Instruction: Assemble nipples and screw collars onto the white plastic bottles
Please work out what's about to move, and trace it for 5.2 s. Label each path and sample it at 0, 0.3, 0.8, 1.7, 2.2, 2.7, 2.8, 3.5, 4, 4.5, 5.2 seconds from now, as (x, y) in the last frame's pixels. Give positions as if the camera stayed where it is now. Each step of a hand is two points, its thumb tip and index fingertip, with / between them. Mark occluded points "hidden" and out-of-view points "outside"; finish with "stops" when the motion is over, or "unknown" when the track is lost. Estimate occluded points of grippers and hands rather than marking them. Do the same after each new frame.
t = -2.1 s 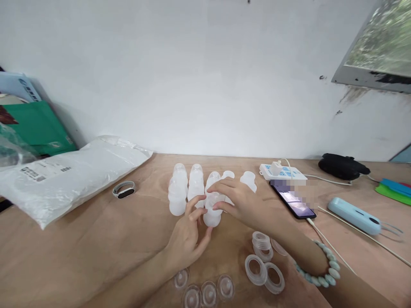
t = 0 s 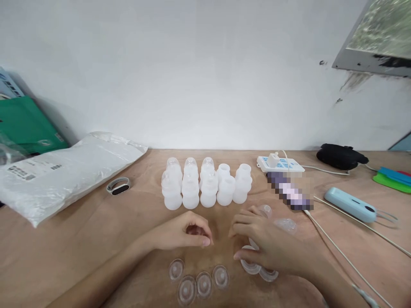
white plastic bottle: (225, 191) (225, 191) (225, 191) (225, 191) (225, 191) (228, 194) (230, 196) (215, 215) (204, 211) (206, 221) (206, 214)
translucent screw collar: (250, 260) (250, 259) (226, 222) (220, 238) (219, 236) (219, 241) (219, 241) (219, 241) (226, 222) (234, 214) (229, 201)
clear silicone nipple: (177, 269) (177, 269) (217, 231) (219, 236) (219, 234) (219, 238) (219, 238) (219, 238) (227, 221) (242, 211) (237, 197)
left hand: (214, 246)/(209, 250) outside/(189, 274) (222, 248)/(220, 228) (224, 253)/(221, 239) (224, 251)/(221, 234) (226, 260)/(222, 222) (223, 247)/(220, 219) (207, 229)/(206, 205) (196, 224)/(197, 203) (194, 226)/(199, 212) (199, 221)/(198, 207)
right hand: (236, 252)/(238, 247) (256, 270)/(250, 255) (230, 231)/(218, 212) (222, 227)/(222, 239) (221, 224)/(223, 236) (236, 204)/(228, 206) (239, 202)/(230, 206) (243, 211)/(242, 206) (225, 229)/(224, 219) (236, 220)/(230, 204) (246, 207)/(233, 222)

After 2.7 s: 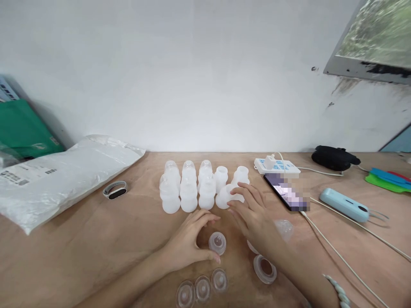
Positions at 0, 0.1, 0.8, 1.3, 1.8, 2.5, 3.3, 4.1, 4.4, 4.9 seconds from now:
white plastic bottle: (226, 196) (228, 198) (213, 217) (203, 213) (204, 224) (204, 217) (208, 225) (216, 236) (212, 231) (211, 226)
translucent screw collar: (217, 244) (217, 244) (217, 244) (224, 225) (232, 216) (227, 204) (231, 217) (240, 225) (235, 219) (235, 214)
clear silicone nipple: (218, 241) (218, 241) (218, 241) (226, 223) (240, 214) (235, 199) (240, 214) (249, 222) (245, 215) (243, 210)
left hand: (225, 263)/(221, 224) (222, 250)/(218, 222) (206, 232)/(205, 208) (195, 227)/(196, 206) (192, 229)/(198, 214) (198, 224)/(197, 210) (199, 232)/(202, 216) (212, 255)/(211, 225) (208, 248)/(205, 222) (206, 243)/(204, 216)
right hand: (234, 207)/(227, 208) (237, 205)/(229, 209) (241, 213)/(240, 208) (223, 232)/(222, 222) (234, 222)/(228, 206) (244, 209)/(231, 224) (231, 220)/(226, 208) (234, 207)/(236, 219) (232, 225)/(231, 214) (246, 202)/(242, 198)

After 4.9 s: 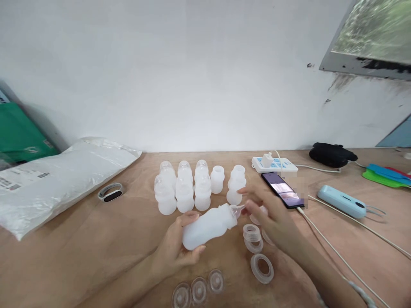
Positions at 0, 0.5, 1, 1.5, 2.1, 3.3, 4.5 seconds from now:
white plastic bottle: (207, 228) (206, 226) (207, 230) (207, 236) (205, 225) (203, 225) (219, 196)
translucent screw collar: (230, 215) (229, 214) (229, 217) (229, 224) (226, 214) (222, 211) (220, 183)
clear silicone nipple: (238, 210) (237, 209) (237, 213) (238, 220) (236, 209) (232, 207) hidden
clear dome cap: (259, 214) (258, 201) (242, 213) (239, 221) (236, 210) (232, 207) (222, 177)
left hand: (201, 244)/(198, 218) (201, 244)/(198, 218) (201, 248)/(199, 222) (200, 255)/(200, 227) (199, 241)/(198, 220) (197, 244)/(195, 216) (210, 241)/(211, 231)
right hand: (242, 202)/(237, 198) (257, 199)/(262, 204) (239, 218)/(230, 207) (236, 226)/(226, 215) (270, 185)/(265, 184) (223, 213)/(224, 203) (213, 193)/(224, 176)

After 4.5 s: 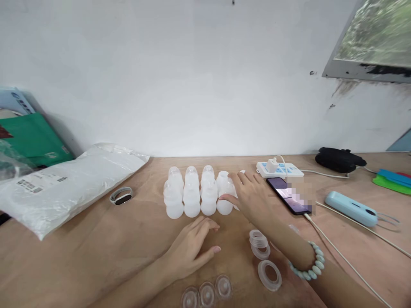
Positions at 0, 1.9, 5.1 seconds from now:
right hand: (220, 197)/(230, 181) (281, 183)/(282, 179) (272, 178)/(272, 174)

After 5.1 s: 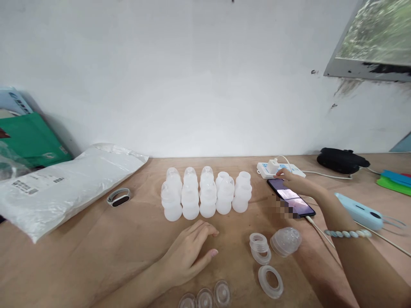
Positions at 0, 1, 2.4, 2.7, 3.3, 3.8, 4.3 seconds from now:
translucent screw collar: (258, 242) (258, 242) (262, 241) (234, 226) (216, 242) (214, 241) (213, 246)
clear silicone nipple: (222, 292) (222, 295) (216, 245) (215, 244) (215, 241) (215, 239) (213, 244)
left hand: (214, 248)/(217, 240) outside/(234, 300) (217, 248)/(219, 246) (221, 258)/(219, 229) (227, 261)/(220, 235) (222, 253)/(218, 230) (223, 266)/(218, 236)
right hand: (273, 180)/(273, 175) (262, 240)/(255, 240) (273, 239)/(272, 248) (240, 233)/(236, 237) (221, 244)/(216, 243) (227, 242)/(214, 244) (222, 242)/(214, 246)

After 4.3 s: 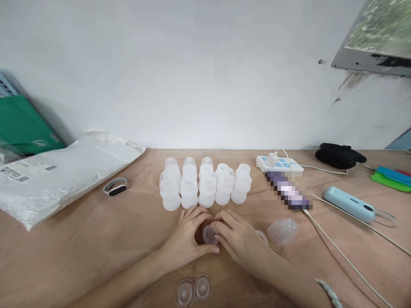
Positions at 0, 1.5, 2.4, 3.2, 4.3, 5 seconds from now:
white plastic bottle: (222, 171) (222, 171) (212, 219) (203, 213) (205, 220) (210, 230)
translucent screw collar: (211, 234) (216, 248) (216, 248) (238, 202) (230, 215) (234, 225)
clear silicone nipple: (211, 233) (216, 245) (216, 245) (248, 201) (239, 213) (243, 223)
left hand: (220, 254)/(216, 225) (227, 271)/(225, 228) (208, 251)/(201, 205) (198, 218)/(195, 207) (198, 217)/(199, 214) (206, 236)/(203, 220)
right hand: (220, 231)/(212, 235) (243, 159)/(233, 159) (227, 219)/(226, 208) (237, 208)/(236, 191) (227, 226)/(226, 208) (232, 218)/(237, 230)

